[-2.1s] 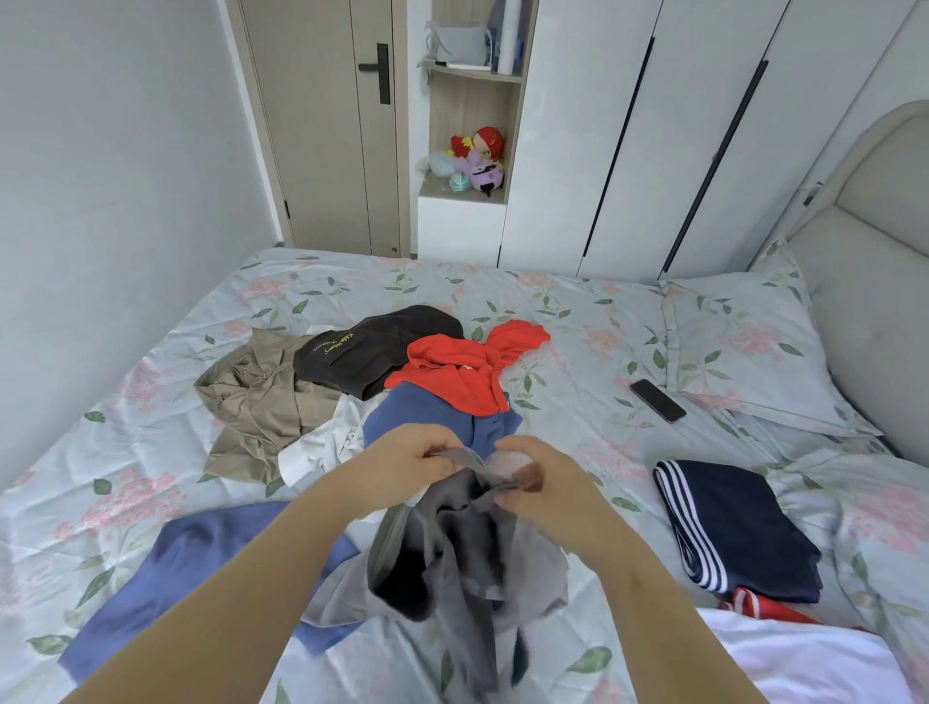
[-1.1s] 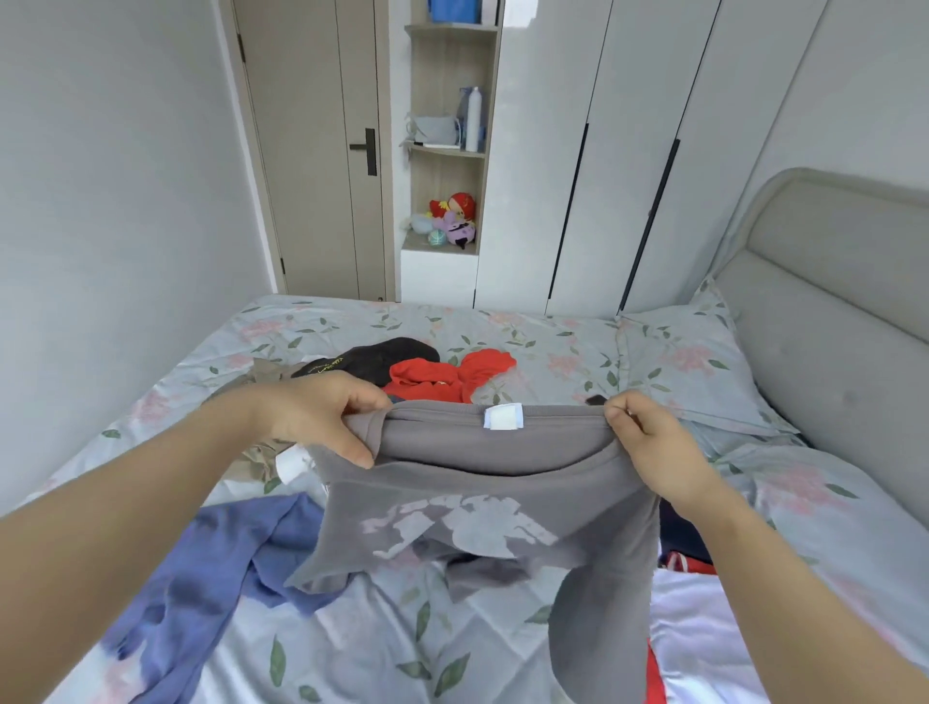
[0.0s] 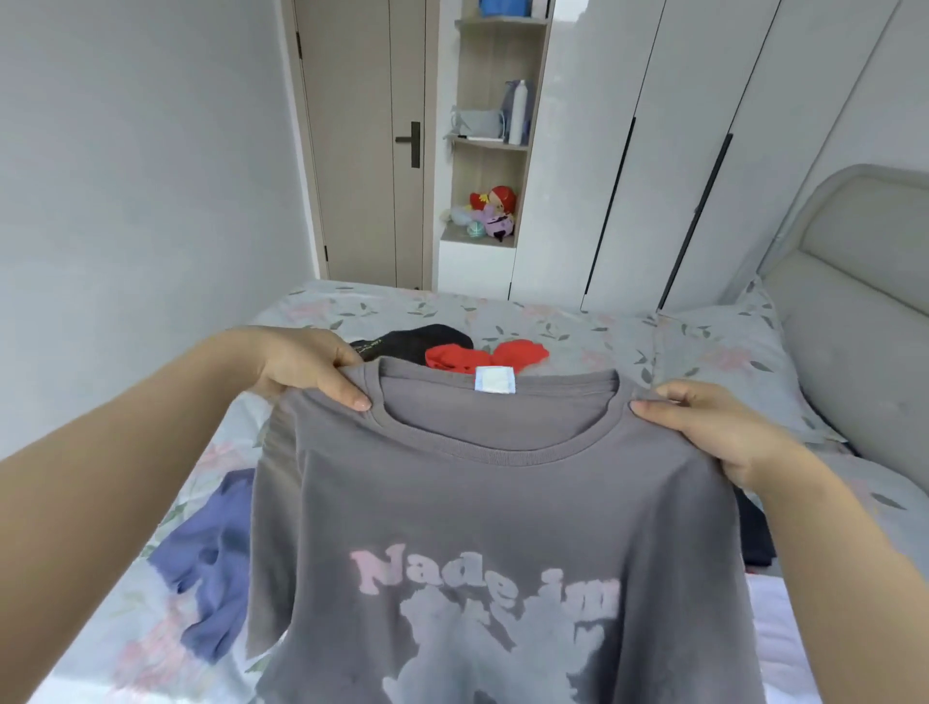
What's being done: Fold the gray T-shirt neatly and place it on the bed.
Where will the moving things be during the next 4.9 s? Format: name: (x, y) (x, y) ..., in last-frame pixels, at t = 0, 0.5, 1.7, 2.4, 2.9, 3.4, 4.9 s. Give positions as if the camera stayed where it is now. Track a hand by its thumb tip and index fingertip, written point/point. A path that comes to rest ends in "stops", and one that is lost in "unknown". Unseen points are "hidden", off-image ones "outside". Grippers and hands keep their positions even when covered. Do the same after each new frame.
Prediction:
gray T-shirt with printed graphic: (493, 595) (462, 513) (474, 522) (486, 512) (488, 522) (483, 512) (465, 518)
left hand: (360, 425)/(365, 415) (399, 407)/(397, 408) (525, 517)/(511, 480) (525, 518)/(511, 475) (520, 514)/(513, 476) (473, 474)/(472, 460) (356, 446)/(321, 437)
right hand: (624, 406)/(627, 414) (574, 422)/(568, 424) (576, 515)/(589, 516) (578, 466)/(575, 443) (628, 453)/(626, 454) (527, 480)/(523, 464) (490, 511)/(492, 493)

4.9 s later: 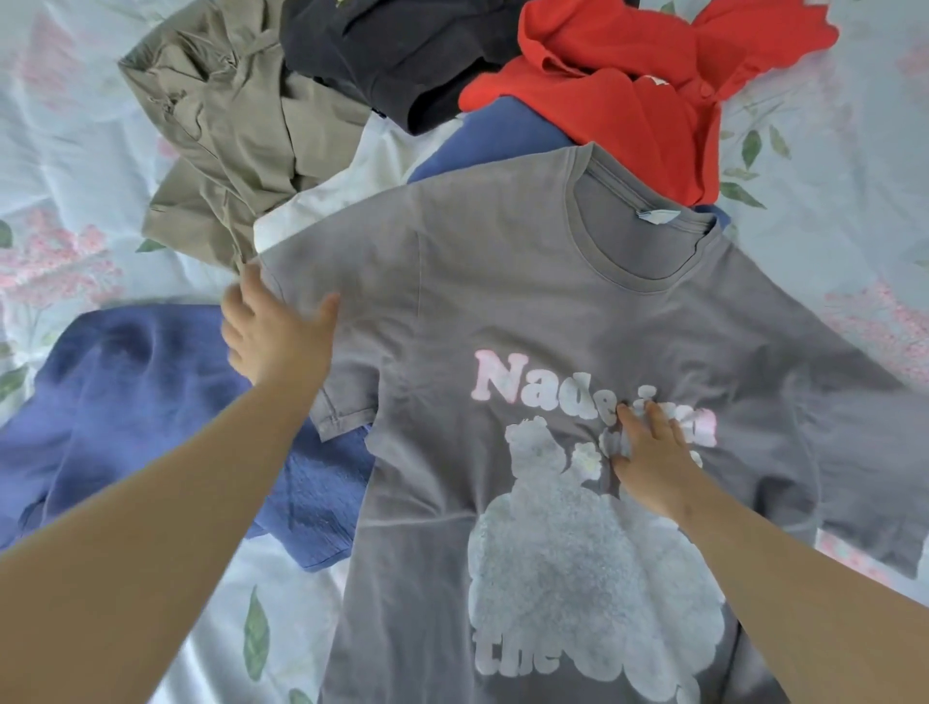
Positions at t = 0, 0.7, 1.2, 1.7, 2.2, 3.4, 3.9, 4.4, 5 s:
gray T-shirt with printed graphic: (566, 486) (565, 491) (554, 490) (558, 499) (583, 503) (562, 505) (584, 489) (565, 498) (613, 535)
left hand: (333, 294)/(251, 264) (386, 366)/(353, 304) (668, 457)/(649, 379) (653, 467)/(644, 378) (651, 470)/(643, 378) (646, 467)/(637, 377) (592, 358)/(564, 339) (661, 525)/(653, 502) outside/(669, 692)
right hand: (613, 446)/(621, 399) (618, 449)/(623, 398) outside (909, 412)/outside (778, 425)/(749, 370) (903, 509)/(914, 504) (717, 437)/(709, 406) (714, 687)/(778, 651) outside

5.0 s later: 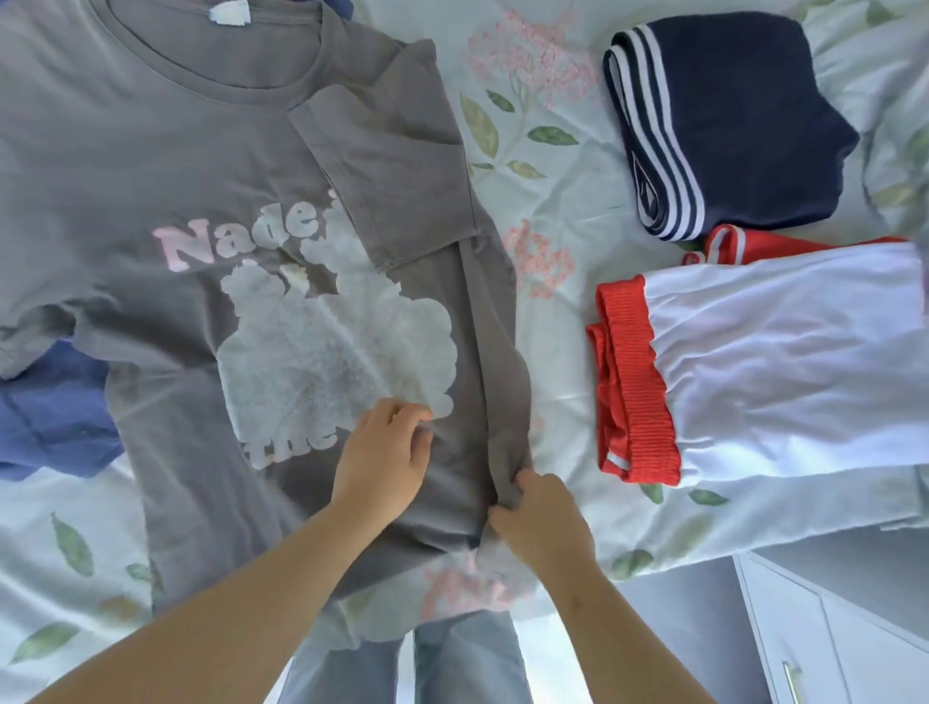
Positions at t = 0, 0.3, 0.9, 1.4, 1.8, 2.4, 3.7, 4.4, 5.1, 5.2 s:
gray T-shirt with printed graphic: (312, 312) (319, 321) (308, 328) (295, 345) (316, 327) (297, 352) (284, 340) (294, 316) (312, 307) (305, 305)
left hand: (424, 427)/(427, 410) (451, 536)/(444, 472) (310, 556)/(294, 515) (188, 603)/(177, 592) (212, 500)/(195, 475) (169, 692)/outside (94, 512)/(72, 499) outside (174, 192)/(104, 127) (130, 195)/(76, 142)
right hand: (490, 498)/(510, 495) (627, 473)/(633, 482) (432, 576)/(429, 547) (432, 533)/(446, 549) (453, 536)/(453, 477) (528, 599)/(510, 580) (312, 489)/(305, 453) (214, 348)/(242, 313) (264, 313)/(272, 309) (275, 313)/(277, 305)

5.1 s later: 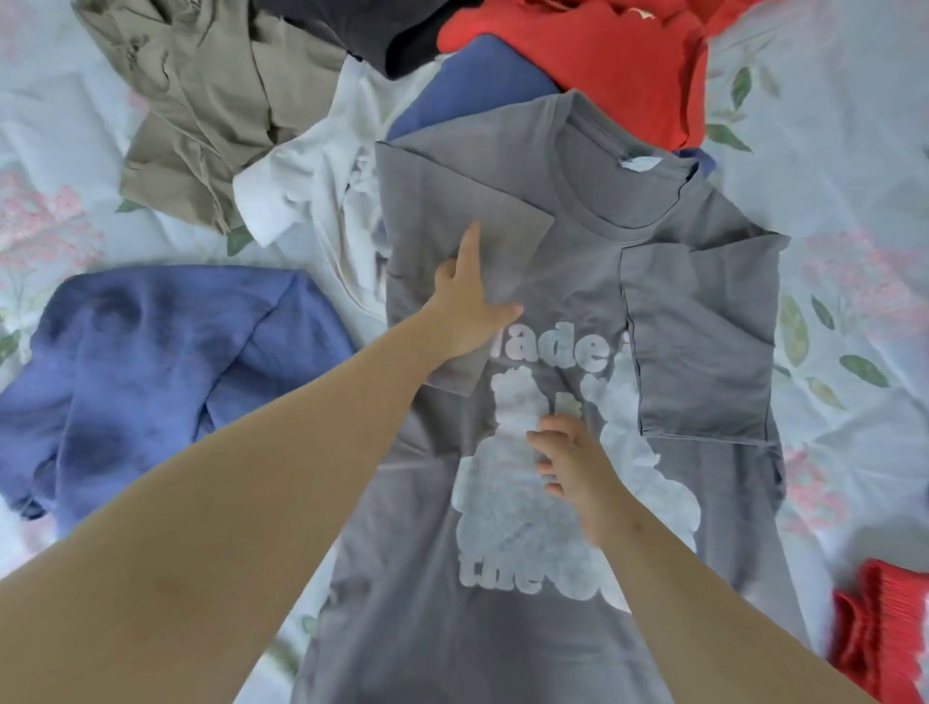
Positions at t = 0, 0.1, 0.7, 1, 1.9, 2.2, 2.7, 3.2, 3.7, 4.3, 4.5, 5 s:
gray T-shirt with printed graphic: (566, 443) (568, 444) (566, 445) (557, 459) (634, 501) (667, 485) (665, 502) (668, 529) (707, 601) (702, 617) (718, 621) (732, 625)
left hand: (514, 302)/(479, 219) (477, 291)/(453, 225) (409, 302)/(384, 298) (420, 284)/(385, 268) (598, 265)/(586, 225) (836, 333)/(788, 246) (619, 510)/(614, 494) (532, 661)/(518, 651) outside outside outside outside
right hand: (526, 435)/(531, 429) (537, 440)/(544, 435) (492, 434)/(490, 428) (345, 506)/(375, 493) (553, 512)/(543, 525) (779, 571)/(765, 568) (690, 652)/(688, 648) outside outside outside outside outside

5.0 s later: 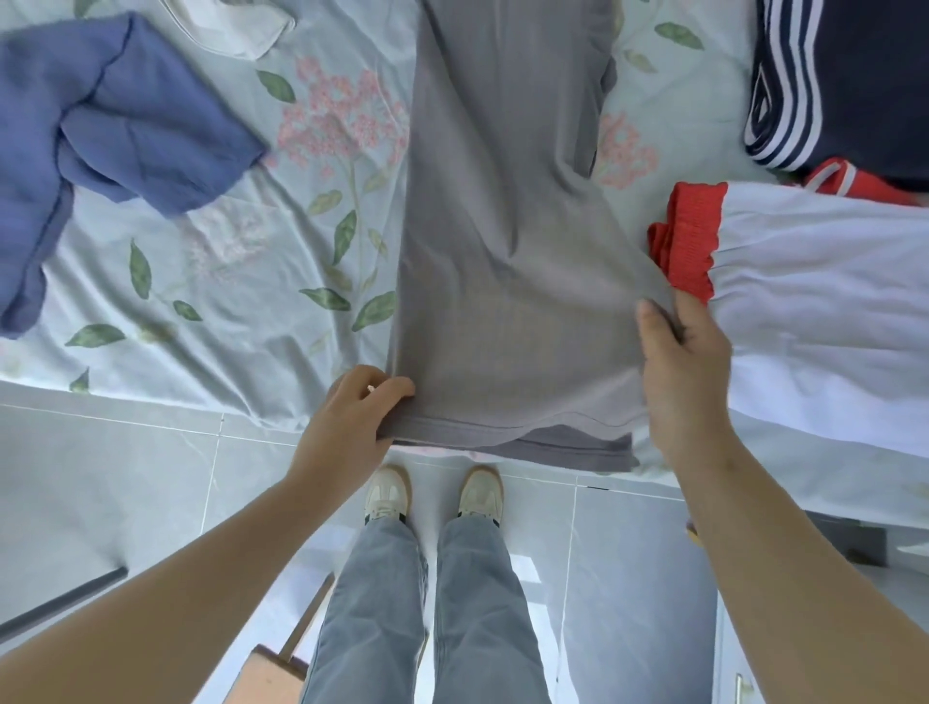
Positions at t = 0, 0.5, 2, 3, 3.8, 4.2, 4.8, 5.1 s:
gray T-shirt with printed graphic: (508, 203) (514, 211) (508, 212) (502, 211) (491, 208) (481, 92) (497, 135) (498, 127)
left hand: (372, 436)/(408, 395) (359, 434)/(385, 418) (408, 317)/(395, 312) (419, 383)/(399, 372) (316, 334)/(301, 306) (351, 108)/(344, 105) (431, 173)/(424, 186) (397, 266)/(411, 235)
right hand: (639, 307)/(625, 307) (594, 416)/(601, 431) (597, 379)/(598, 396) (571, 402)/(595, 405) (614, 422)/(643, 387) (648, 194)/(662, 168) (537, 251)/(600, 255) (560, 246)/(570, 259)

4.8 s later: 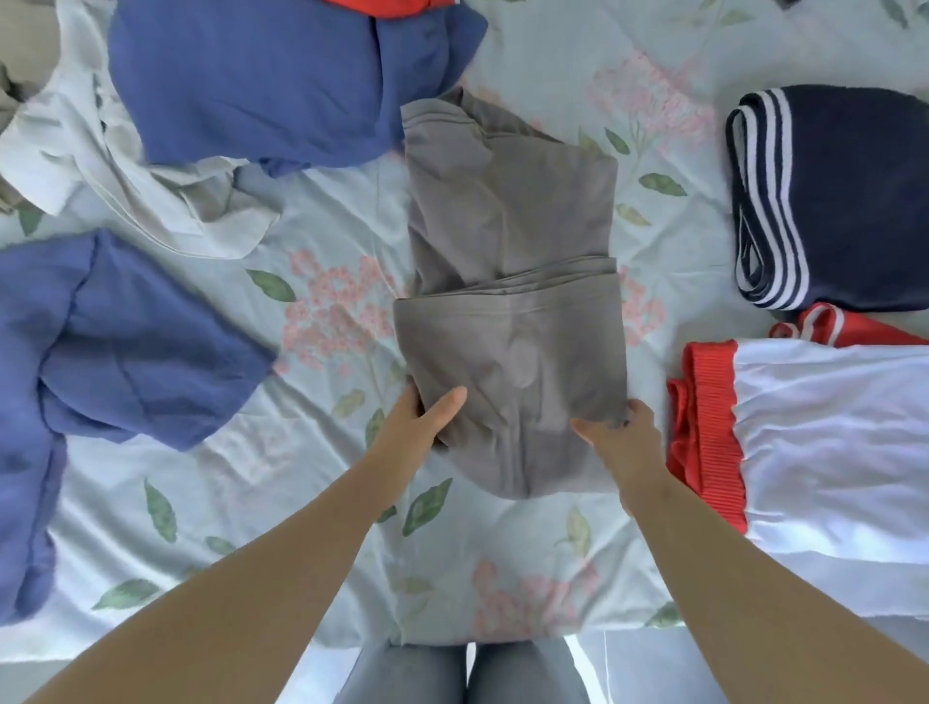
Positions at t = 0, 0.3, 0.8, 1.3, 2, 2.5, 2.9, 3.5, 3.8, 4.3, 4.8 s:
gray T-shirt with printed graphic: (512, 312) (517, 314) (520, 373) (515, 370) (520, 358) (525, 355) (537, 275) (530, 291) (529, 291) (524, 281) (528, 280)
left hand: (466, 389)/(451, 380) (455, 503)/(459, 458) (456, 451)/(440, 460) (400, 210)/(407, 219) (444, 183)/(419, 156) (472, 381)/(457, 367) (472, 154)/(467, 88) (423, 344)/(414, 363) (455, 204)/(435, 219) (416, 175)/(392, 174) (454, 282)/(442, 282)
right hand: (568, 418)/(621, 400) (589, 410)/(596, 411) (597, 476)/(609, 465) (585, 254)/(621, 220) (591, 229)/(633, 205) (573, 363)/(592, 349) (624, 161)/(655, 101) (623, 336)/(633, 343) (612, 254)/(618, 264) (631, 186)/(660, 162) (586, 291)/(585, 295)

